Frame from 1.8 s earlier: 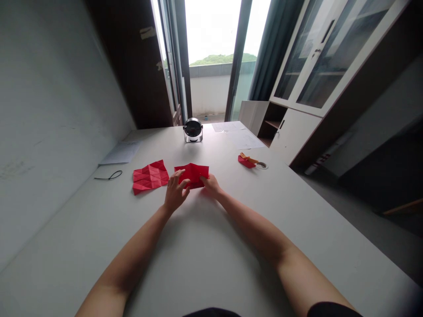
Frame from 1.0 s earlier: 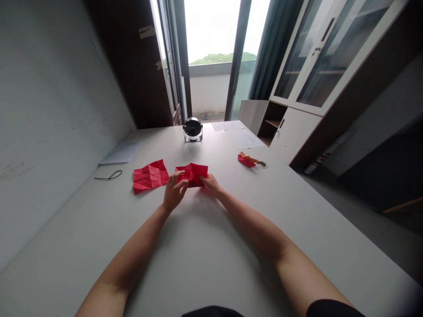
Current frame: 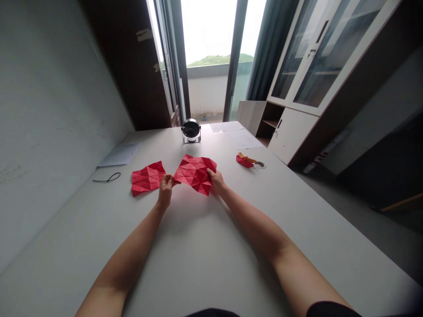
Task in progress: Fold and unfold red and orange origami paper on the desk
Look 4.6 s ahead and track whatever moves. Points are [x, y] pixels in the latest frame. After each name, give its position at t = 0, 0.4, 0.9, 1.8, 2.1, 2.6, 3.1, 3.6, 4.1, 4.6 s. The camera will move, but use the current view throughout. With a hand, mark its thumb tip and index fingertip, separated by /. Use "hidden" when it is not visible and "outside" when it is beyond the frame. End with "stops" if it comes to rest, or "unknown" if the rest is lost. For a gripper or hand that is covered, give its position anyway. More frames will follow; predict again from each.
red creased origami sheet: [196, 173] [198, 177] [191, 173] [147, 177] stops
red origami paper: [244, 161] [244, 161] [244, 161] [244, 161] [243, 161] [210, 168] [186, 184] [185, 186] [186, 186] [183, 184]
left hand: [173, 178]/[172, 179] [179, 179]/[175, 178] [173, 180]/[175, 178] [136, 180]/[136, 176] [161, 180]/[164, 178] [174, 184]/[178, 183] [180, 185]/[181, 185] [180, 187]/[181, 187] [182, 185]/[181, 187] [173, 178]/[174, 183]
right hand: [207, 168]/[206, 170] [204, 170]/[203, 171] [206, 169]/[205, 170] [219, 166]/[217, 167] [249, 164]/[254, 161] [221, 170]/[219, 171] [197, 183]/[195, 186] [193, 187]/[192, 187] [194, 187]/[193, 189] [196, 182]/[195, 184]

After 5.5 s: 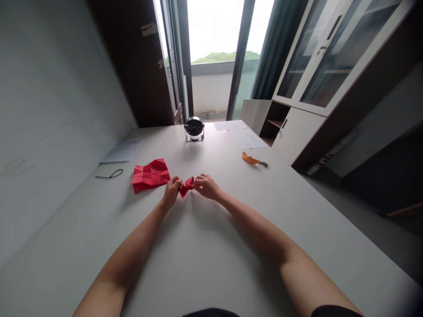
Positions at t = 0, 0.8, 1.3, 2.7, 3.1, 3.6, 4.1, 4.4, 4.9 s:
red origami paper: [186, 186] [187, 187] [191, 185] [188, 175] [188, 175] [190, 175] stops
right hand: [194, 186]/[194, 188] [194, 183]/[194, 185] [197, 181]/[198, 183] [202, 176]/[202, 178] [199, 180]/[200, 179] [199, 179]/[199, 181] [198, 175]/[196, 175] stops

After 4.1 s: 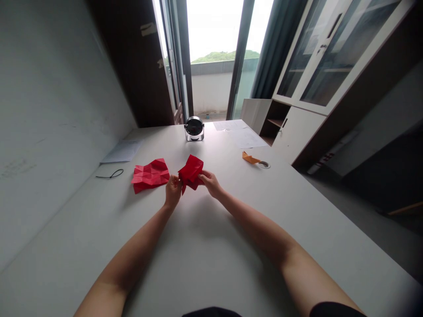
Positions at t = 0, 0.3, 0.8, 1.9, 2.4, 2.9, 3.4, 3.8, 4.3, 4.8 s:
red origami paper: [191, 173] [191, 172] [190, 172] [193, 169] [192, 174] [173, 175] [154, 175] [159, 171] [153, 167] [151, 170]
orange origami paper: [250, 158] [250, 158] [250, 158] [250, 158] [250, 158] [250, 158] [250, 158] [249, 157] [244, 154] [183, 181]
left hand: [184, 179]/[179, 182] [185, 181]/[183, 180] [185, 180]/[186, 183] [181, 179]/[181, 180] [169, 176]/[169, 177] unknown
right hand: [199, 175]/[196, 175] [199, 175]/[197, 175] [197, 176]/[196, 177] [204, 171]/[203, 174] [213, 169]/[216, 172] [209, 170]/[211, 172] [215, 166]/[215, 170] [252, 160]/[256, 157] [247, 164]/[246, 163] [192, 185]/[191, 186]

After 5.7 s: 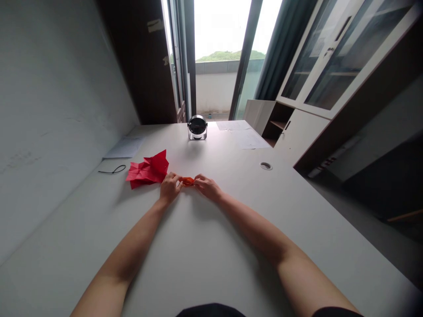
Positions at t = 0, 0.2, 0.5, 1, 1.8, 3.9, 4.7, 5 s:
orange origami paper: [188, 181] [188, 181] [189, 182] [194, 184] [191, 173] [193, 190] [192, 188] [190, 186]
left hand: [182, 182]/[183, 179] [182, 182]/[183, 179] [184, 183]/[184, 184] [191, 186]/[191, 188] [174, 175]/[174, 178] [190, 181]/[188, 179] [181, 176]/[185, 177] [177, 173]/[183, 174]
right hand: [197, 185]/[193, 187] [196, 186]/[193, 186] [195, 186]/[193, 185] [200, 180]/[202, 182] [210, 169]/[210, 171] [194, 184]/[195, 182] stops

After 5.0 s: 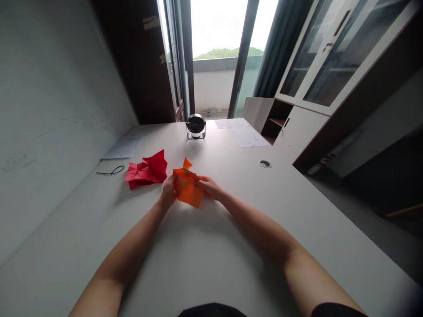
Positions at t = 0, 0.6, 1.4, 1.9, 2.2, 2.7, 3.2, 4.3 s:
orange origami paper: [188, 186] [187, 177] [187, 179] [192, 180] [197, 181] [199, 181] [196, 183] [149, 169]
left hand: [176, 173]/[182, 173] [177, 173]/[180, 172] [176, 173]/[173, 173] [176, 180]/[179, 174] [180, 182]/[184, 183] [182, 181]/[185, 178] [187, 185]/[183, 188] [131, 176]/[125, 177]
right hand: [195, 181]/[193, 183] [199, 177]/[199, 173] [202, 179]/[204, 180] [209, 173]/[211, 174] [212, 171]/[215, 173] [212, 171]/[215, 172] [209, 172]/[211, 173] [210, 168]/[211, 172]

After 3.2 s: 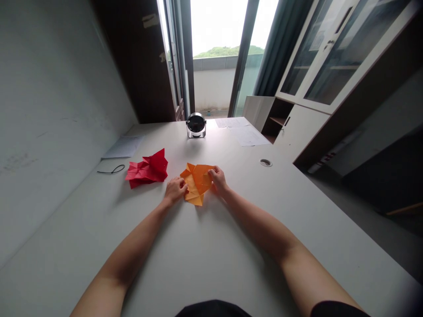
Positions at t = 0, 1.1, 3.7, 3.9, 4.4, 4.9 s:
orange origami paper: [197, 182] [150, 168] [147, 171] [147, 171] [147, 171] [144, 167]
left hand: [187, 184]/[184, 187] [132, 175]/[125, 176] [181, 202]/[179, 190] [181, 200]/[178, 187] [186, 192]/[187, 181] [162, 179]/[166, 177]
right hand: [210, 171]/[212, 172] [210, 167]/[211, 171] [189, 195]/[188, 194] [193, 195]/[191, 190] [198, 193]/[193, 188] [201, 194]/[195, 190]

